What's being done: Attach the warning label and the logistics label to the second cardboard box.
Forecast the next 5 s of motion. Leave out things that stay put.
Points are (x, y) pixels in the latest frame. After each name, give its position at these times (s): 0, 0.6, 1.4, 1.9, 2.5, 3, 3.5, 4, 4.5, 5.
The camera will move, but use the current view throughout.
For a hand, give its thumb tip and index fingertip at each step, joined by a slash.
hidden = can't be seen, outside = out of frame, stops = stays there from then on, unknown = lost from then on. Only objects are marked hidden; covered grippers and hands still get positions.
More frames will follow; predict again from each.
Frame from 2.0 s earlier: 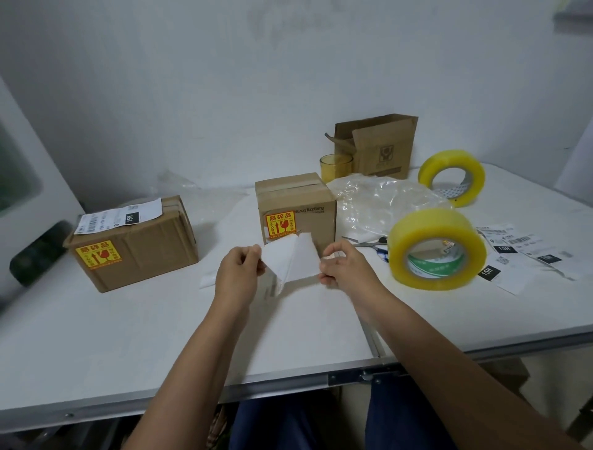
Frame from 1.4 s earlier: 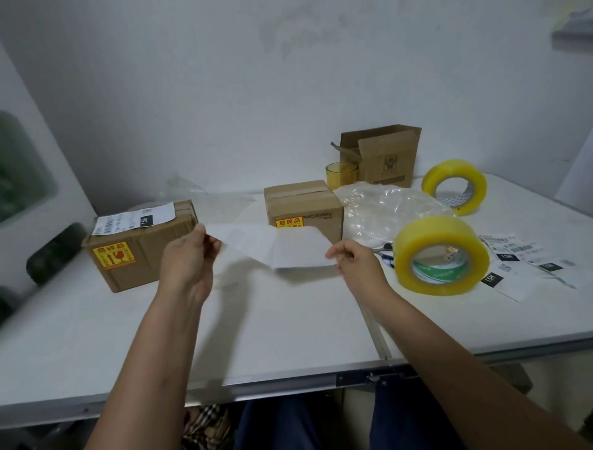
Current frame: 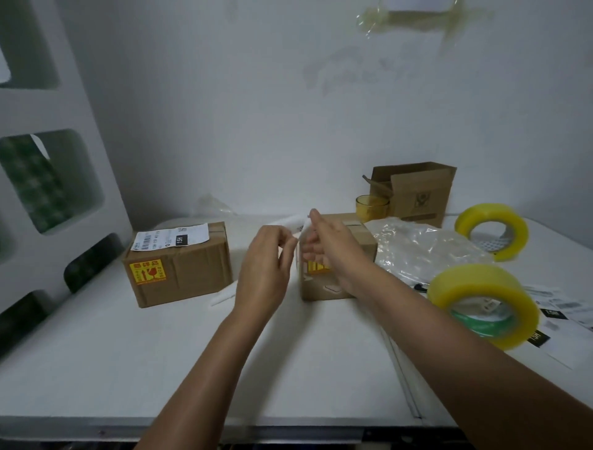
white shipping label: (296, 227) (355, 236) (341, 230) (330, 217) (336, 229) stops
left hand: (291, 238)/(292, 243) (355, 241)/(355, 232) (310, 211)/(305, 215) (294, 202)/(306, 208) (302, 216)/(311, 220) (303, 215)/(311, 217) stops
right hand: (309, 214)/(305, 231) (365, 235)/(370, 221) (374, 218)/(378, 208) (364, 203)/(358, 203) (365, 219)/(357, 211) (362, 222)/(358, 211) (361, 223)/(359, 213) (362, 224)/(361, 217) (368, 223)/(364, 222) (366, 231)/(358, 214)

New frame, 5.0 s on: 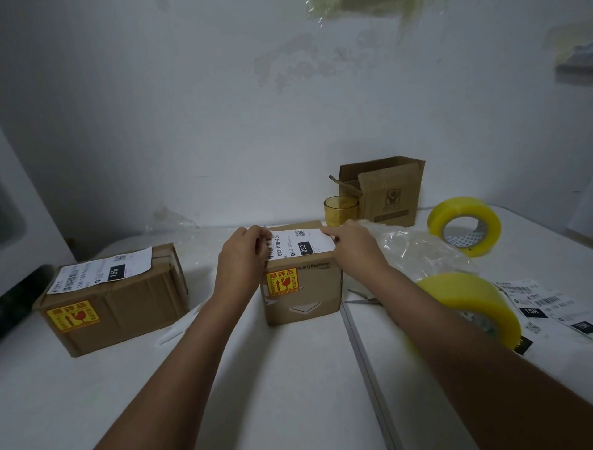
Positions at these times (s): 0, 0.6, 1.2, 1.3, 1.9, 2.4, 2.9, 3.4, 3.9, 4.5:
white shipping label: (298, 243) (299, 244) (289, 244) (288, 246) (294, 244) (304, 244) (291, 245) (289, 245) (283, 247) (265, 214)
small sealed cardboard box: (301, 278) (301, 278) (301, 278) (301, 278) (301, 278) (301, 278) (301, 278) (301, 278) (297, 280) (271, 242)
left hand: (260, 234)/(265, 232) (257, 235)/(265, 234) (259, 235)/(266, 234) (259, 236)/(267, 236) (260, 240)/(263, 237) (311, 265)/(299, 229) (272, 279)/(272, 241) (263, 285)/(273, 252) (265, 272)/(272, 250) (235, 221)/(228, 210)
right hand: (332, 240)/(323, 221) (348, 254)/(331, 236) (289, 252)/(307, 231) (283, 265)/(305, 230) (284, 269)/(271, 250) (313, 234)/(313, 218) (282, 270)/(293, 238) (287, 277)/(317, 228) (278, 281)/(300, 225) (277, 243)/(285, 211)

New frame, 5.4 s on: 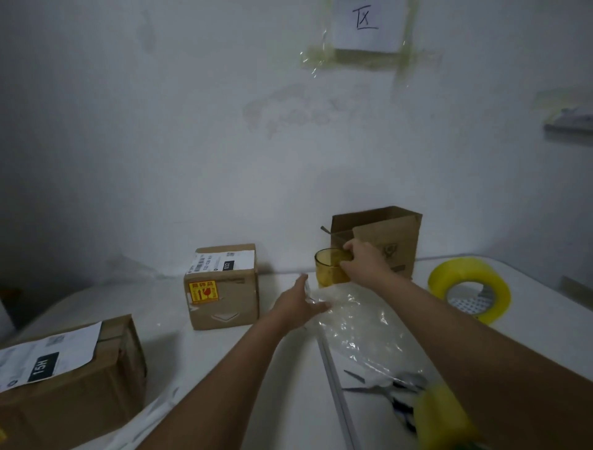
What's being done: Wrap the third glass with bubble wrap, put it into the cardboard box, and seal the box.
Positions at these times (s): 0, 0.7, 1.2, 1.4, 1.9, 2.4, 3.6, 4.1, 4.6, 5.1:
clear plastic bubble wrap: (369, 327) (308, 327) (283, 317) (289, 320) (293, 287) (270, 393) (345, 339) (302, 431) (333, 360) (333, 337)
amber drinking glass: (332, 266) (331, 272) (331, 274) (332, 276) (356, 242) (392, 265) (339, 331) (330, 366) (337, 339) (313, 335)
left hand: (332, 302)/(309, 277) (244, 278)/(253, 261) (222, 270)/(230, 256) (226, 267)/(237, 255) (251, 204)/(267, 185) (295, 394)/(340, 407) (287, 333)/(289, 340) (311, 288)/(288, 267) (295, 261)/(297, 276) (276, 248)/(287, 262)
right hand: (344, 262)/(344, 245) (319, 265)/(338, 240) (316, 262)/(344, 243) (315, 265)/(345, 247) (358, 213)/(387, 219) (408, 232)/(438, 242) (343, 301)/(374, 296) (321, 338)/(359, 312) (342, 306)/(369, 296) (340, 308)/(336, 303)

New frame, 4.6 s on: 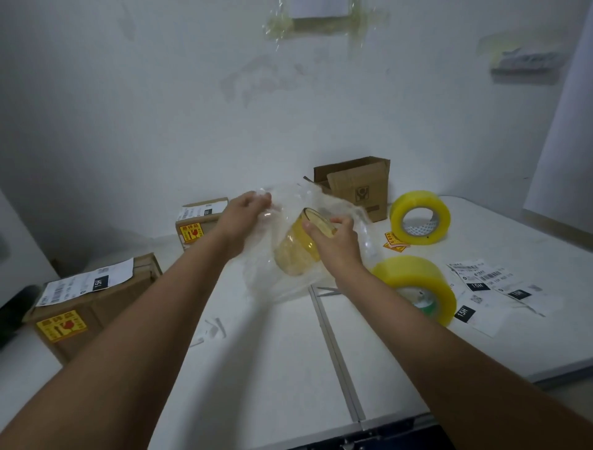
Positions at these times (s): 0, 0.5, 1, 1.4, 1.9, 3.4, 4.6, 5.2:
clear plastic bubble wrap: (292, 243) (293, 231) (289, 219) (282, 243) (284, 236) (291, 257) (298, 304) (302, 312)
amber drinking glass: (302, 243) (289, 248) (297, 236) (305, 260) (301, 280) (290, 296) (292, 314) (295, 316)
left hand: (269, 195)/(273, 208) (253, 186)/(262, 195) (233, 175)/(248, 180) (240, 215)/(237, 210) (232, 211)/(237, 218) (298, 277)/(298, 245) (293, 298)/(292, 262) (287, 297)/(296, 272)
right hand: (305, 220)/(328, 216) (307, 228)/(307, 229) (339, 203)/(323, 211) (353, 202)/(320, 206) (316, 213)/(327, 225) (289, 257)/(295, 242) (302, 282)/(298, 280) (301, 280)/(298, 275)

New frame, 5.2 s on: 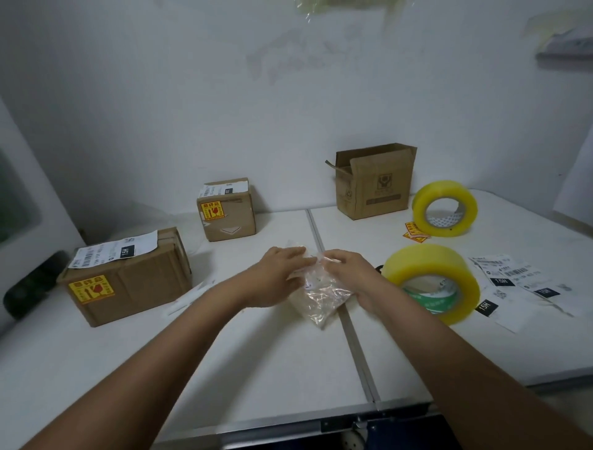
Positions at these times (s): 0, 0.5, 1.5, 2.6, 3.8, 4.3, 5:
clear plastic bubble wrap: (320, 293) (330, 272) (334, 281) (328, 282) (324, 288) stops
amber drinking glass: (313, 297) (314, 275) (318, 281) (313, 287) (315, 290) (314, 288) (317, 298)
yellow tape roll with green core: (430, 285) (430, 285) (425, 288) (386, 250) (386, 272) (388, 258) (379, 275)
left hand: (307, 278)/(316, 254) (319, 264)/(318, 243) (338, 266)/(359, 254) (337, 252)/(355, 243) (347, 253)/(347, 258) (338, 254)/(344, 255) (358, 253)/(354, 226)
right hand: (321, 263)/(317, 257) (353, 229)/(344, 228) (376, 250)/(401, 242) (380, 196)/(390, 224) (381, 225)/(373, 225) (397, 215)/(391, 215) (370, 236)/(372, 248)

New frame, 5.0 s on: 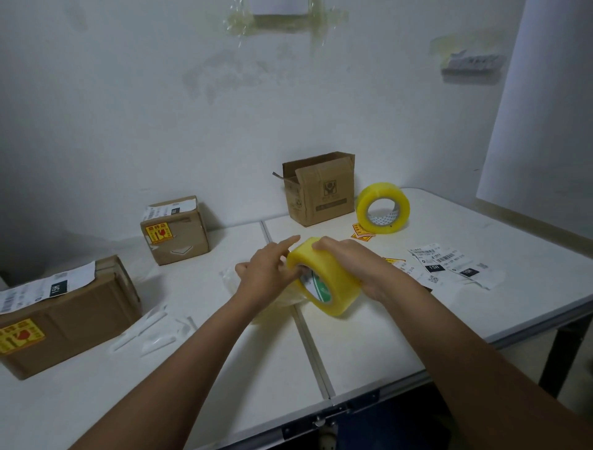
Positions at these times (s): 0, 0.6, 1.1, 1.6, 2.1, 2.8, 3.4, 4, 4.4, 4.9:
clear plastic bubble wrap: (273, 297) (264, 285) (263, 285) (265, 287) (261, 283) (267, 277) stops
amber drinking glass: (271, 307) hidden hidden hidden hidden hidden hidden (265, 291) stops
yellow tape roll with green core: (323, 276) (330, 285) (330, 285) (330, 285) (329, 286) (301, 264) (304, 269) (319, 265) (327, 262) (332, 257)
left hand: (305, 258)/(299, 234) (310, 263)/(309, 250) (310, 262)/(305, 250) (309, 263)/(303, 250) (308, 264)/(305, 252) (285, 248)/(287, 246) (272, 269)/(272, 264) (297, 246)/(293, 243) (300, 237)/(297, 240) (246, 249)/(242, 223)
right hand: (313, 241)/(317, 252) (333, 261)/(330, 262) (337, 256)/(338, 261) (333, 258)/(332, 264) (337, 257)/(335, 265) (290, 236)/(299, 257) (290, 255)/(297, 263) (305, 248)/(296, 233) (309, 242)/(307, 235) (327, 211)/(324, 216)

